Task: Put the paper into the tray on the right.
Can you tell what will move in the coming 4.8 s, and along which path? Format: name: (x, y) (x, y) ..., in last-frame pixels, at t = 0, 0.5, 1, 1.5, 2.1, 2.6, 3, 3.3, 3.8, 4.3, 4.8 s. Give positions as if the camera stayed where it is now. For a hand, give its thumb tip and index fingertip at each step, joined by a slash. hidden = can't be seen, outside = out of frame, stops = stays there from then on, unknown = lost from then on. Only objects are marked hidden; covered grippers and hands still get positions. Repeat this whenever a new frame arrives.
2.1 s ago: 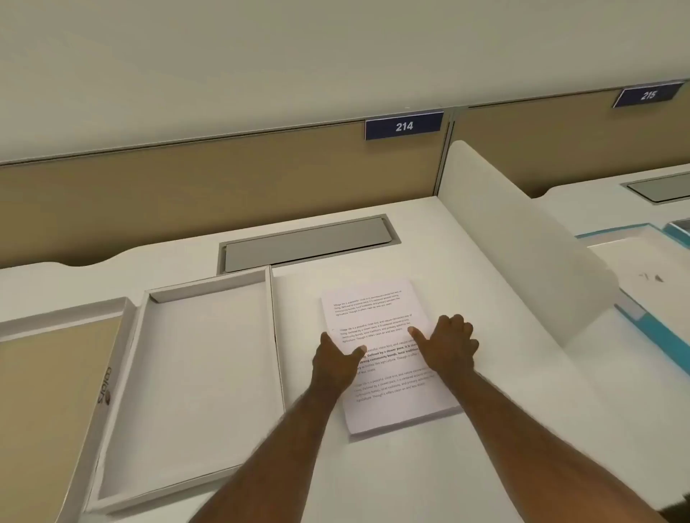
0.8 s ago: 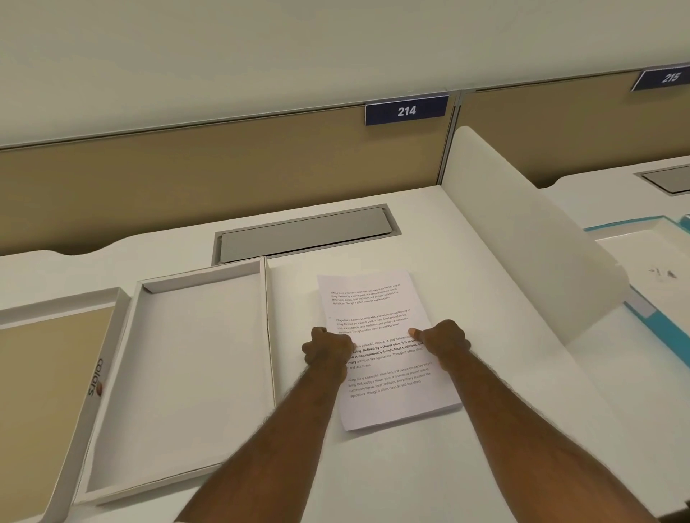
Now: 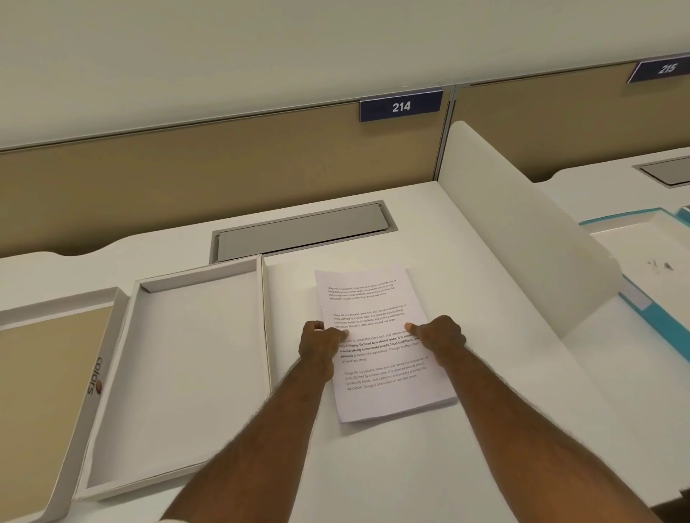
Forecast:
stack of printed paper: (378, 341) (382, 332) (368, 301) (353, 300) (353, 294) (356, 293) (354, 297) (318, 284) (173, 330) (155, 355) (182, 354)
left hand: (346, 337)/(330, 329) (348, 333)/(345, 319) (329, 308)/(323, 289) (315, 299)/(298, 283) (309, 295)/(302, 282) (311, 295)/(304, 283) (307, 305)/(304, 293) (275, 289)/(269, 271) (133, 326)/(139, 313) (125, 347)/(133, 341) (150, 354)/(149, 351)
right hand: (405, 325)/(432, 332) (401, 318)/(430, 320) (399, 284)/(413, 276) (395, 285)/(411, 272) (409, 287)/(414, 271) (408, 291)/(412, 279) (407, 295)/(410, 284) (381, 265)/(385, 255) (247, 289)/(253, 290) (224, 325)/(236, 322) (239, 331)/(248, 327)

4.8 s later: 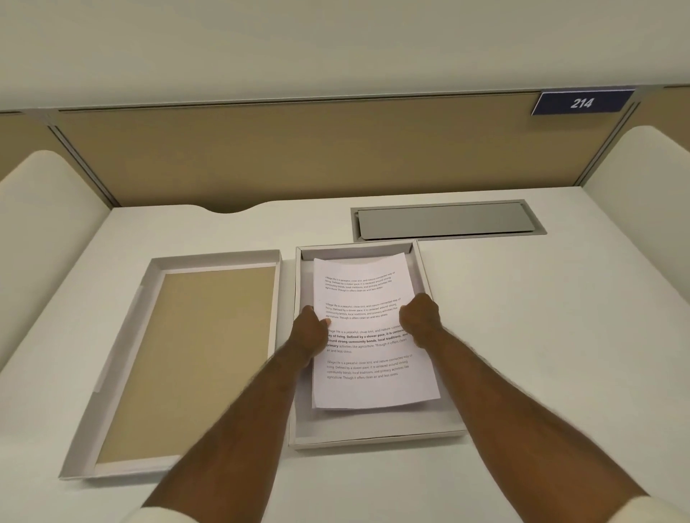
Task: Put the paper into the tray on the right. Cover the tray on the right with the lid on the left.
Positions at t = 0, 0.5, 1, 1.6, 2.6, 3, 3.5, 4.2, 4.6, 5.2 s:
stack of printed paper: (369, 327) (367, 329) (371, 328) (371, 329) (265, 436) stops
green and white box lid with brown inside: (189, 356) (189, 356) (189, 356) (189, 356) (213, 347) (211, 348) (182, 228) (178, 73) (261, 112) (305, 187)
left hand: (324, 320)/(316, 316) (329, 330)/(307, 314) (333, 328)/(308, 306) (340, 328)/(311, 306) (113, 409)/(89, 394) (69, 435)/(88, 409) (52, 335)/(55, 312) (136, 274)/(105, 248) (263, 303)/(222, 257) (213, 223)/(238, 231)
right hand: (408, 312)/(411, 310) (410, 318)/(413, 310) (398, 309)/(418, 299) (397, 307)/(417, 297) (257, 369)/(269, 335) (274, 378)/(263, 353) (274, 274)/(260, 255) (33, 201)/(114, 178) (221, 211)/(246, 182) (389, 237)/(371, 208)

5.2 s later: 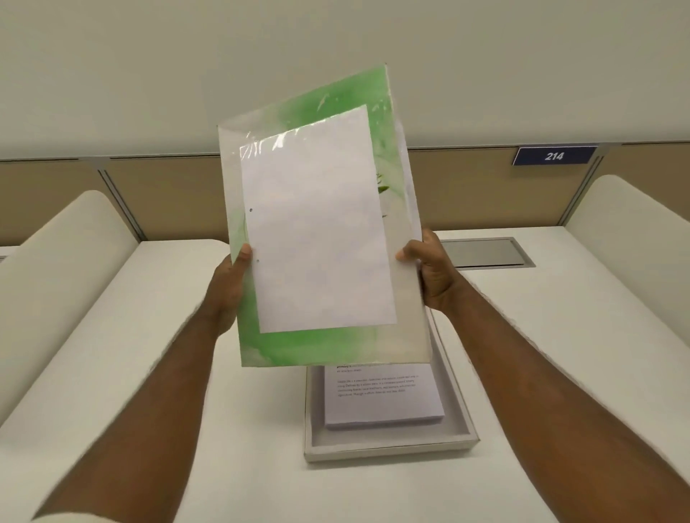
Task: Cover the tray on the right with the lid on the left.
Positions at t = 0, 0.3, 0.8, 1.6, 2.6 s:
green and white box lid with brown inside: (321, 221) (357, 269) (375, 320) (381, 350) (380, 356)
left hand: (249, 246)/(267, 254) (286, 268)/(298, 279) (307, 314)/(300, 310) (308, 347)/(302, 337) (320, 345)/(316, 326)
right hand: (397, 256)/(382, 234) (423, 259)/(416, 264) (432, 305)/(436, 303) (442, 341)/(447, 330) (439, 347)/(440, 328)

